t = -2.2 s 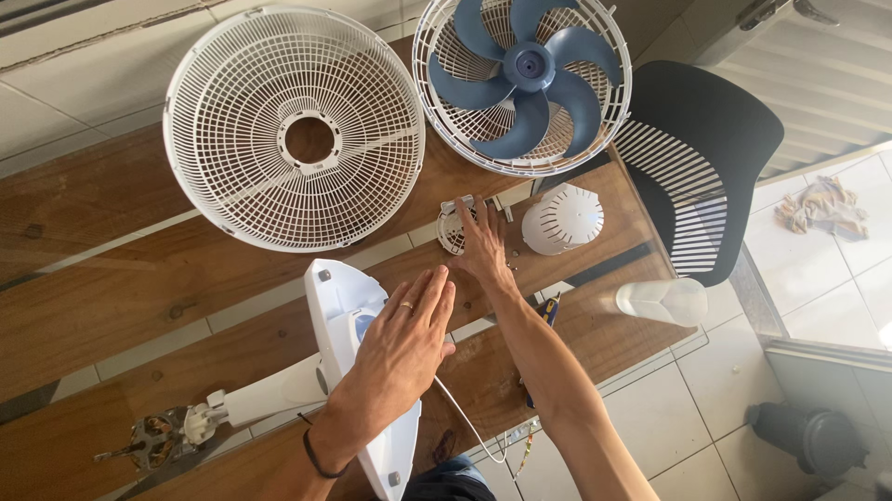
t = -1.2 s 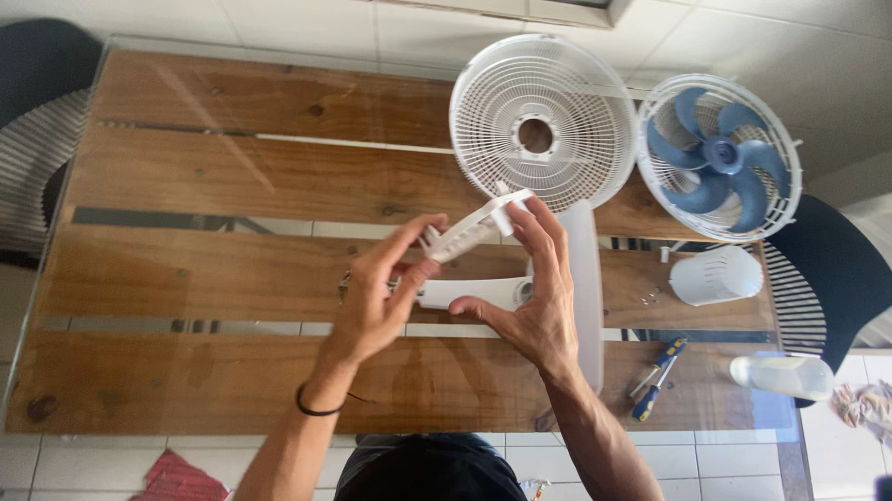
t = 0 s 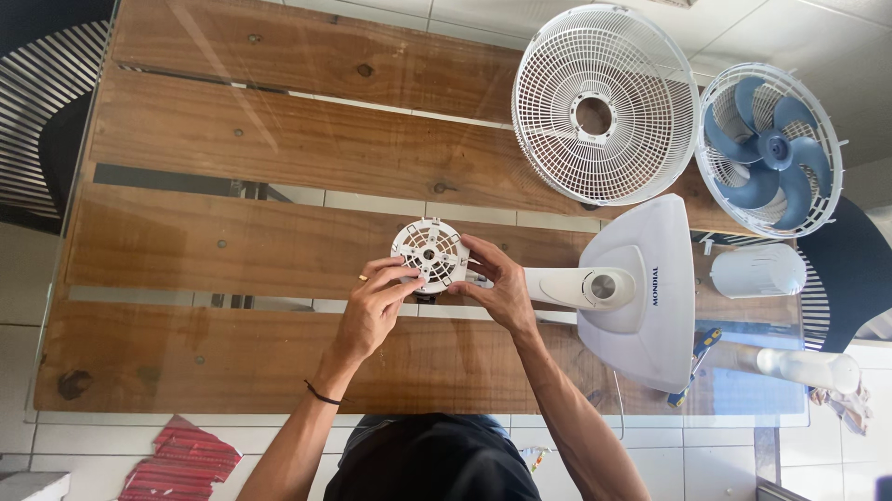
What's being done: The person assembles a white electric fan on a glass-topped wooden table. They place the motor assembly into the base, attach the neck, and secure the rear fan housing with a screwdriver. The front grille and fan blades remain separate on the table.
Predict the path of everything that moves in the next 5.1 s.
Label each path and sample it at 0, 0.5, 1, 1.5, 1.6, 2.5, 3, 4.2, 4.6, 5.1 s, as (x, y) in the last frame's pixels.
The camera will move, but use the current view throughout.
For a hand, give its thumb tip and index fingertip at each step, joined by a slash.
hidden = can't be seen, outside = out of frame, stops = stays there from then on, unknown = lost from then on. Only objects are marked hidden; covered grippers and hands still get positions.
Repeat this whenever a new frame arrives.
round white slotted motor cover: (429, 255) (424, 265) (424, 269) (423, 269) (424, 270) (412, 276) stops
left hand: (405, 295)/(423, 281) (405, 302)/(421, 288) (407, 304)/(422, 291) (419, 310)/(419, 289) (421, 313)/(420, 288) (733, 436)/(775, 388) (707, 365)/(705, 320) (654, 338)/(658, 324) (647, 356)/(652, 334) (626, 371)/(636, 351)
right hand: (450, 290)/(462, 238) (443, 299)/(455, 249) (443, 300)/(455, 252) (443, 301)/(455, 251) (442, 303)/(455, 252) (736, 387)/(787, 368) (741, 354)/(757, 332) (671, 345)/(672, 331) (667, 358)/(669, 342) (658, 370)/(658, 356)

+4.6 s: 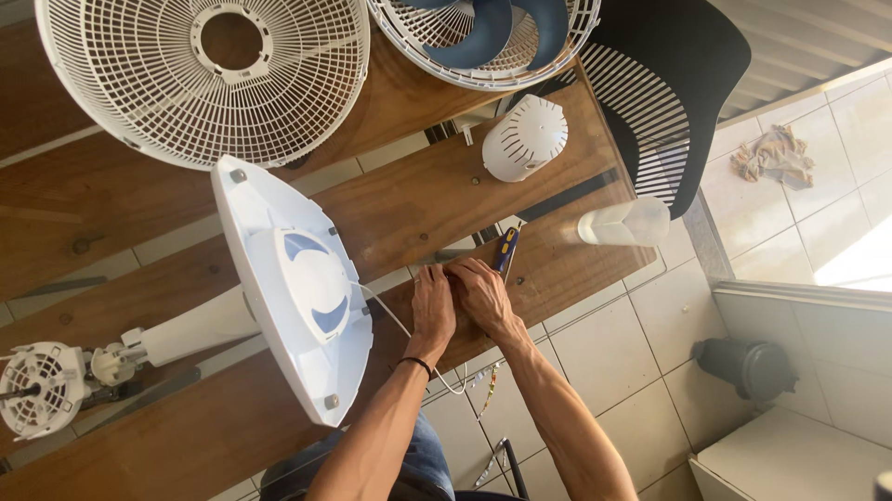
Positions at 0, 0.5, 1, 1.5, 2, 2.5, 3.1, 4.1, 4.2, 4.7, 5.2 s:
blue and yellow screwdriver: (497, 304) (497, 304) (497, 304) (497, 304) (497, 304) (497, 304) (497, 304) (497, 304) (495, 300) (524, 307) (271, 337)
small metal screw: hidden hidden hidden hidden hidden hidden hidden (466, 338) (474, 330) (456, 352) outside
left hand: (442, 285)/(439, 259) (437, 307)/(438, 281) (332, 412)/(337, 393) (203, 389)/(200, 371) (219, 385)/(212, 369) (215, 392)/(197, 367) (186, 391)/(191, 373) (461, 338)/(467, 340) (469, 330)/(475, 331) (445, 355)/(452, 348) outside
right hand: (455, 282)/(448, 265) (452, 298)/(449, 282) (338, 410)/(341, 398) (210, 383)/(206, 368) (211, 386)/(206, 371) (207, 385)/(212, 368) (162, 398)/(153, 383) (496, 339)/(503, 336) (494, 327)/(506, 322) (512, 341)/(513, 323) (184, 444)/(218, 390)

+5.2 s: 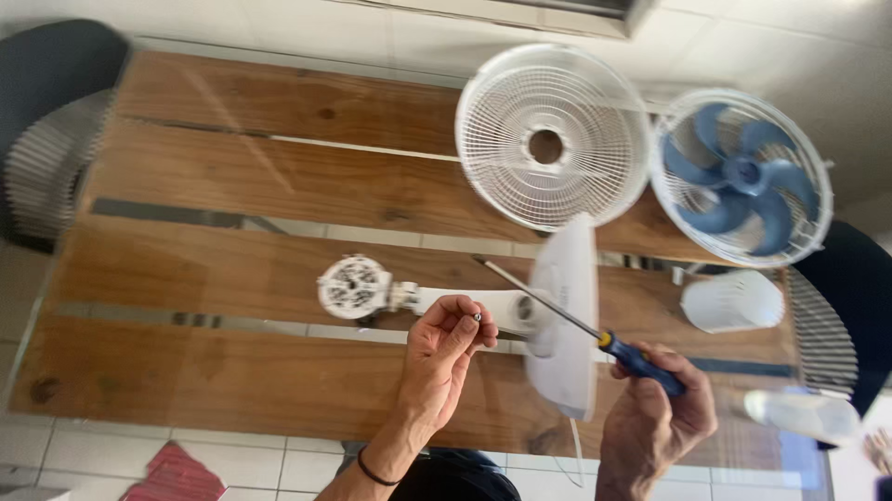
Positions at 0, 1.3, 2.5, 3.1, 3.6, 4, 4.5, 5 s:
blue and yellow screwdriver: (613, 348) (494, 308) (395, 227) (385, 230) (374, 231) (369, 232) (368, 232) (361, 239)
small metal screw: (477, 317) (336, 267) hidden hidden hidden hidden hidden hidden
left hand: (471, 319)/(475, 312) (326, 265)/(335, 260) (364, 281)/(372, 262) (370, 282)/(380, 260) (367, 286)/(376, 263) (368, 284)/(367, 262) (364, 265)/(363, 260) (354, 262)/(364, 264)
right hand: (652, 377)/(658, 359) (486, 323)/(503, 295) (361, 224)/(372, 203) (351, 234)/(361, 211) (339, 241)/(351, 214) (332, 242)/(351, 214) (326, 241)/(345, 210) (338, 243)/(324, 215)

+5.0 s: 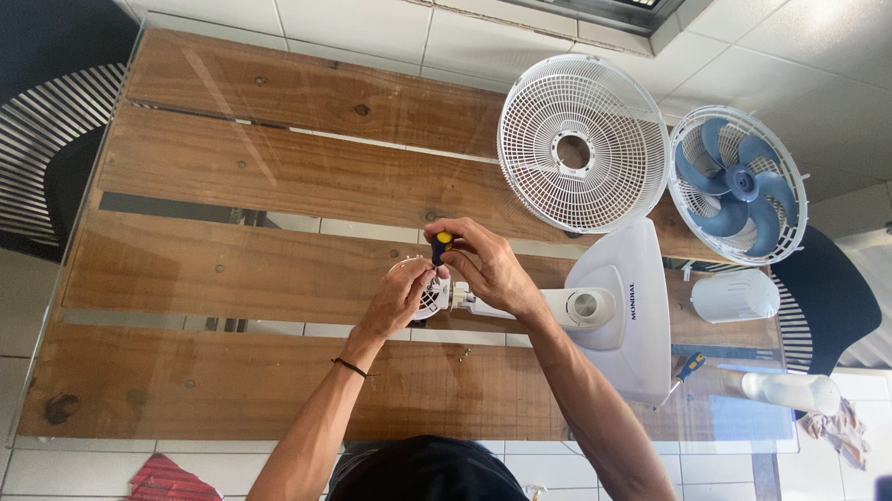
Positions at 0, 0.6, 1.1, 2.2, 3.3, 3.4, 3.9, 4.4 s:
blue and yellow screwdriver: (440, 248) (442, 249) (442, 247) (435, 249) (429, 257) (432, 258) (432, 257) (436, 266)
right hand: (442, 255)/(430, 227) (424, 271)/(428, 231) (428, 259)/(444, 226) (444, 251)/(425, 225) (440, 259)/(429, 235) (428, 272)/(432, 238) (440, 265)/(424, 236) (414, 288)/(424, 247)

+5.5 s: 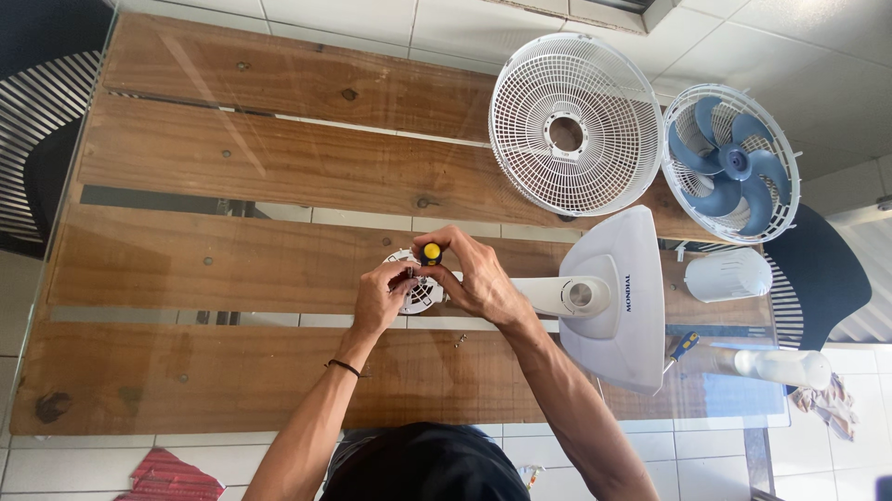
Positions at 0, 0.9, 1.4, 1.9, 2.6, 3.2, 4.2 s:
blue and yellow screwdriver: (431, 255) (431, 254) (416, 252) (410, 258) (458, 248) (501, 354) (498, 355)
white fan base with neck and motor: (585, 296) (583, 320) (587, 322) (586, 286) stops
left hand: (417, 281)/(416, 264) (419, 280)/(416, 265) (415, 279)/(413, 269) (412, 279)/(408, 270) (417, 289)/(407, 258) (457, 346)/(457, 340) (466, 350)/(468, 328)
right hand: (421, 272)/(424, 241) (413, 276)/(430, 240) (408, 272)/(412, 234) (403, 276)/(401, 242) (452, 259)/(449, 239) (477, 341)/(470, 332) (473, 334)/(475, 328)

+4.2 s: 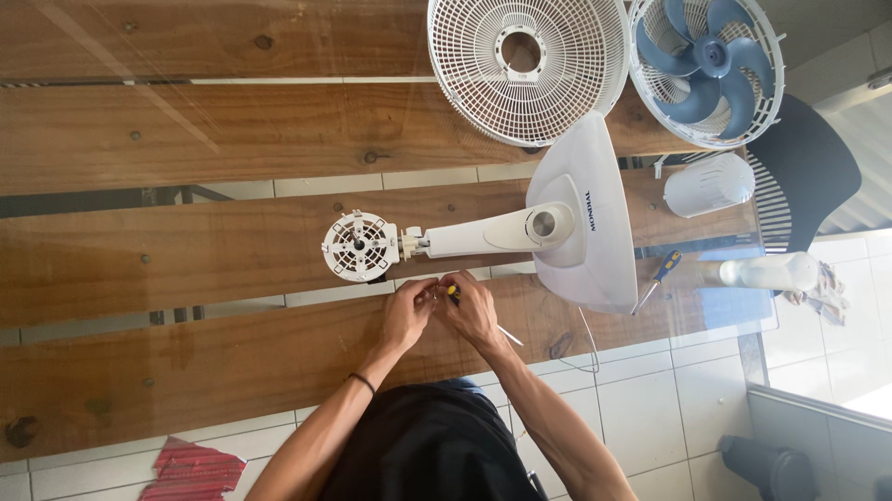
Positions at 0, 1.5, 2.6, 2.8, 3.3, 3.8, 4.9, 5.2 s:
blue and yellow screwdriver: (470, 305) (424, 224) (389, 218) (375, 216) (361, 213) (363, 212) (317, 201) (324, 204)
small metal screw: (433, 288) (349, 243) (348, 241) (347, 241) (345, 241) (344, 242) hidden hidden
left hand: (438, 304)/(438, 281) (347, 242)/(346, 236) (343, 246)/(345, 235) stops
right hand: (441, 287)/(442, 281) (421, 232)/(441, 201) (380, 230)/(390, 201) (365, 231)/(370, 202) (356, 229)/(352, 199) (358, 229)/(352, 198) (306, 218)/(292, 186) (341, 221)/(300, 203)

